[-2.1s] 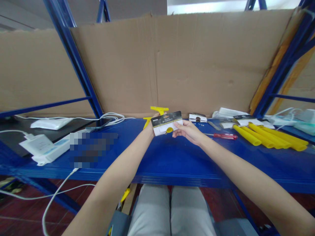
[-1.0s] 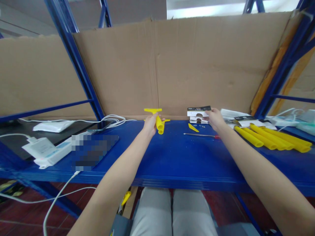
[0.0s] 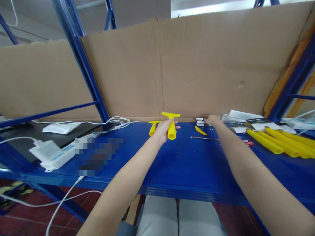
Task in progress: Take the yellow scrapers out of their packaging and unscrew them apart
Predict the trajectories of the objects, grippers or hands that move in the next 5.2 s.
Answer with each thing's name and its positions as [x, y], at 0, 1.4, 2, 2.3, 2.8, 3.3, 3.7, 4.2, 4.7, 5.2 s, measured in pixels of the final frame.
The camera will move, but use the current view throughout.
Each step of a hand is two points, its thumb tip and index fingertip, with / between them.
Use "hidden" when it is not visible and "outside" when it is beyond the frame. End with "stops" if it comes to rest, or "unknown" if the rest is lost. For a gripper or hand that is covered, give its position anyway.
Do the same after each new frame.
black and white packaging card: [200, 119] [207, 119] stops
yellow scraper: [171, 126] [172, 139] [170, 141] [169, 142] [166, 142] [164, 139] [168, 133] [170, 132] [169, 129] [159, 136]
red-handled screwdriver: [216, 140] [216, 140] [222, 140] [221, 140] [217, 136] [215, 136] [214, 134] [213, 133] [210, 131] [205, 130]
left hand: [173, 119]/[175, 117] [180, 129]/[183, 127] [181, 131]/[182, 129] [181, 131]/[183, 132] [177, 134]/[178, 132] [171, 131]/[168, 127] [172, 131]/[170, 129] [177, 134]/[172, 123] [179, 129]/[176, 121] [172, 121]/[172, 124]
right hand: [203, 118]/[206, 118] [223, 139]/[225, 141] [227, 144]/[230, 143] [228, 144]/[232, 143] [222, 140]/[226, 140] [220, 138]/[222, 138] [218, 137]/[221, 137] [217, 136]/[219, 137] [214, 134]/[216, 134] [209, 134]/[212, 133]

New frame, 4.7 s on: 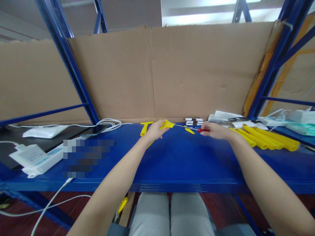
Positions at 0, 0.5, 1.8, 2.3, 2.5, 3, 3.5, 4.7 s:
yellow scraper: [159, 130] [150, 136] stops
left hand: [169, 129]/[166, 122] [162, 122]/[162, 124] [158, 121]/[160, 125] stops

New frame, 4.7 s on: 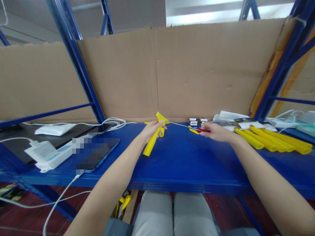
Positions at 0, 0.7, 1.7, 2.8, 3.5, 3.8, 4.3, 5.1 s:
right hand: [199, 133]/[202, 132] [199, 133]/[202, 132] [199, 133]/[203, 133] [194, 131]/[196, 135] [199, 128]/[200, 130] [198, 134]/[200, 133] [196, 131]/[197, 131] [196, 132]/[196, 131]

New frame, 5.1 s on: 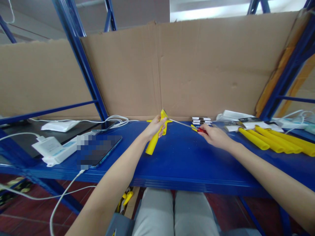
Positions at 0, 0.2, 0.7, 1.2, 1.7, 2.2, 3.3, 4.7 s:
left hand: [167, 118]/[165, 119] [168, 118]/[165, 120] [168, 117]/[164, 119] [167, 117]/[164, 119] [168, 118]/[164, 120] [167, 117]/[163, 122] [168, 119]/[163, 127] [169, 120]/[164, 128]

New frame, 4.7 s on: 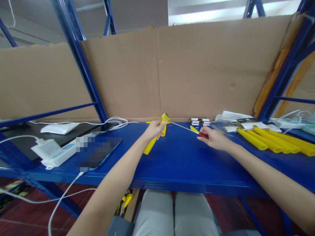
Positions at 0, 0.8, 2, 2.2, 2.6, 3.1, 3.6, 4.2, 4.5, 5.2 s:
left hand: [168, 121]/[163, 129] [169, 121]/[164, 128] [170, 122]/[166, 124] stops

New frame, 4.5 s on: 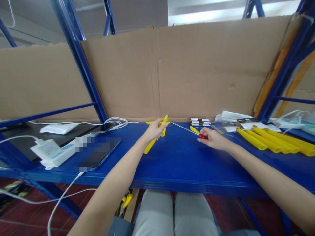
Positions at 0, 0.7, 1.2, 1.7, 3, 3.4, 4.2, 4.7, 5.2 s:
yellow scraper: [156, 135] [156, 134] [156, 135] [156, 135] [157, 137] [157, 137] [162, 139] stops
red-handled screwdriver: [198, 134] [198, 135] [198, 135] [199, 133] [200, 134] [199, 141] [203, 134] stops
left hand: [170, 123]/[167, 124] [169, 123]/[167, 124] [170, 122]/[167, 124] [169, 123]/[168, 123] [170, 123]/[169, 123] [170, 124]/[169, 124] [179, 128]/[177, 126] [178, 130]/[178, 125] [179, 131]/[179, 126]
right hand: [197, 138]/[201, 135] [197, 138]/[201, 136] [198, 138]/[200, 136] [198, 137]/[202, 138] [200, 138]/[202, 138] [200, 144]/[201, 144] [177, 124]/[177, 128] [176, 127]/[177, 127] [177, 127]/[180, 127]

